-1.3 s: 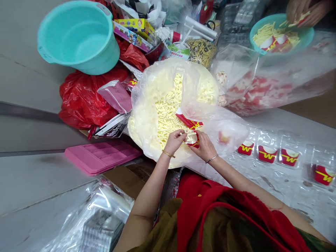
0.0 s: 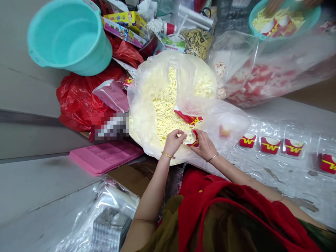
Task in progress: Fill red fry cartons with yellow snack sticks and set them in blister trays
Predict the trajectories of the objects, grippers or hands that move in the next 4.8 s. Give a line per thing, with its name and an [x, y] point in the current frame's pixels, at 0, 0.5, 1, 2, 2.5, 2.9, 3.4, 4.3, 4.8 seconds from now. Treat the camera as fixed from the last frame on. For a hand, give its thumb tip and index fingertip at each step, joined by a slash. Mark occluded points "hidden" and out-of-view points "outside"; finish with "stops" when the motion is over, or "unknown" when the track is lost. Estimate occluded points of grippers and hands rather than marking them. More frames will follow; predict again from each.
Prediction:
red fry carton with yellow W: [192, 138] [200, 142] [200, 140] [198, 143] [198, 139] [193, 136] [191, 136] [194, 137] [196, 139]
left hand: [187, 135]/[185, 136] [200, 145]/[202, 146] [186, 130]/[184, 130] [193, 140]/[195, 140] [175, 129]/[173, 131] [175, 128]/[168, 132] [177, 128]/[172, 132] [169, 131]/[170, 129] [170, 129]/[170, 129]
right hand: [189, 146]/[193, 130] [197, 149]/[198, 136] [197, 146]/[204, 132] [195, 149]/[199, 136] [195, 146]/[201, 132] [190, 142]/[195, 128] [188, 143]/[192, 128] [192, 144]/[197, 130] [193, 145]/[198, 132]

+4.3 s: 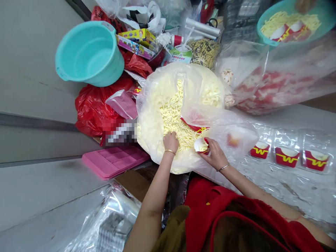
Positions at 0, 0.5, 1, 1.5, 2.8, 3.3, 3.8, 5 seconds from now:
red fry carton with yellow W: [202, 146] [204, 149] [220, 163] [246, 181] [233, 182] [219, 176] stops
red fry carton with yellow W: hidden hidden hidden hidden hidden [186, 119] [173, 112] [195, 142]
left hand: [176, 138]/[176, 136] [176, 136]/[177, 136] [221, 165]/[220, 164] [246, 191]/[248, 192] [229, 181]/[232, 176] [184, 113]/[182, 114] [172, 115]/[170, 117] [193, 143]/[192, 140]
right hand: [199, 153]/[204, 139] [200, 154]/[205, 140] [215, 164]/[216, 151] [243, 187]/[242, 175] [225, 191]/[231, 196] [197, 126]/[196, 126] unknown

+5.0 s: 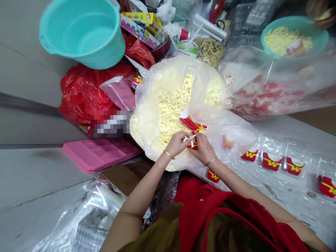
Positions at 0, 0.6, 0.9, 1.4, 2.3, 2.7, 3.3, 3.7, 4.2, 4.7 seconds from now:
red fry carton with yellow W: [193, 141] [197, 145] [196, 144] [196, 142] [191, 142] [193, 143] [195, 148] [196, 147] [192, 143] [194, 146]
left hand: [192, 141]/[190, 138] [197, 145]/[199, 146] [179, 134]/[177, 132] [174, 133]/[172, 135] [185, 140]/[180, 142] [188, 142]/[188, 145] [192, 148]/[193, 150] [178, 137]/[177, 136] [184, 138]/[182, 139] [192, 146]/[191, 149]
right hand: [190, 147]/[193, 132] [195, 151]/[196, 136] [193, 151]/[199, 135] [193, 149]/[199, 133] [187, 147]/[191, 131] [189, 150]/[193, 134] [192, 155]/[194, 140] [193, 154]/[198, 138] [189, 150]/[195, 134] [191, 152]/[192, 137]

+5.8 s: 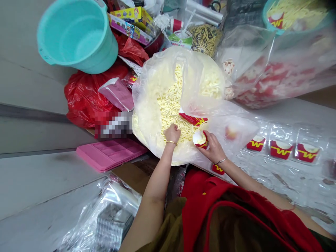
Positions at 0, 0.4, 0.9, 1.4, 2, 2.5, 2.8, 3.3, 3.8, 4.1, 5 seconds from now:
red fry carton with yellow W: [200, 139] [200, 144] [219, 154] [249, 175] [242, 174] [242, 179] stops
red fry carton with yellow W: hidden hidden hidden hidden hidden hidden hidden [185, 114] [181, 111] [173, 115] [216, 150]
left hand: [178, 131]/[178, 129] [199, 149]/[197, 142] [220, 160]/[223, 155] [251, 181]/[250, 182] [243, 178]/[242, 177] [206, 134]/[207, 134] unknown
right hand: [198, 147]/[203, 131] [196, 149]/[200, 133] [216, 160]/[220, 146] unknown

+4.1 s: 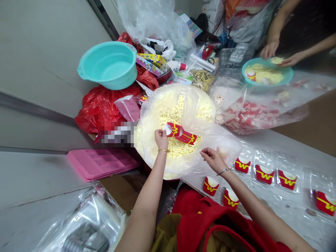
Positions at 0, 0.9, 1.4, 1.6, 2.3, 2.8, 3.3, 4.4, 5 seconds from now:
red fry carton with yellow W: [172, 130] [207, 166] [206, 164] [204, 160] [195, 157] [197, 159] [195, 156] [193, 157] [194, 158]
left hand: [163, 130]/[162, 131] [176, 146]/[177, 143] [184, 148]/[186, 147] [182, 144]/[180, 145] [194, 154]/[195, 153] [167, 148]/[170, 145] [175, 144]/[172, 144] [191, 156]/[193, 156] [167, 143]/[169, 142]
right hand: [201, 152]/[201, 155] [201, 172]/[210, 156] [200, 170]/[208, 155] [198, 166]/[206, 151] [192, 162]/[196, 149] [193, 164]/[200, 150] [191, 162]/[197, 147] [190, 164]/[192, 150] [191, 165]/[196, 150]

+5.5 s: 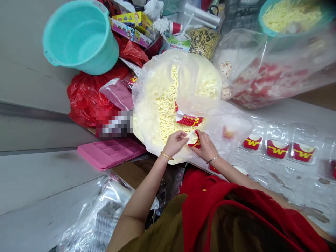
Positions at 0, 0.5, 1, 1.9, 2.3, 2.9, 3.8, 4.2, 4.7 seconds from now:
red fry carton with yellow W: [194, 139] [200, 143] [201, 141] [208, 144] [255, 169] [270, 184] [268, 187] stops
red fry carton with yellow W: hidden hidden hidden hidden hidden hidden [180, 117] [200, 156] [214, 154]
left hand: [188, 137]/[186, 136] [191, 138]/[191, 136] [178, 131]/[176, 131] [210, 150]/[212, 146] [256, 175]/[256, 178] [270, 189]/[266, 185] [173, 110]/[173, 109] [194, 143]/[196, 144] [195, 134]/[195, 132]
right hand: [191, 146]/[196, 131] [198, 150]/[203, 135] [197, 148]/[203, 133] [205, 149]/[207, 135] [251, 175]/[262, 164] [275, 189]/[266, 192] [224, 163]/[224, 167] [200, 164]/[205, 140] [208, 160]/[216, 142]

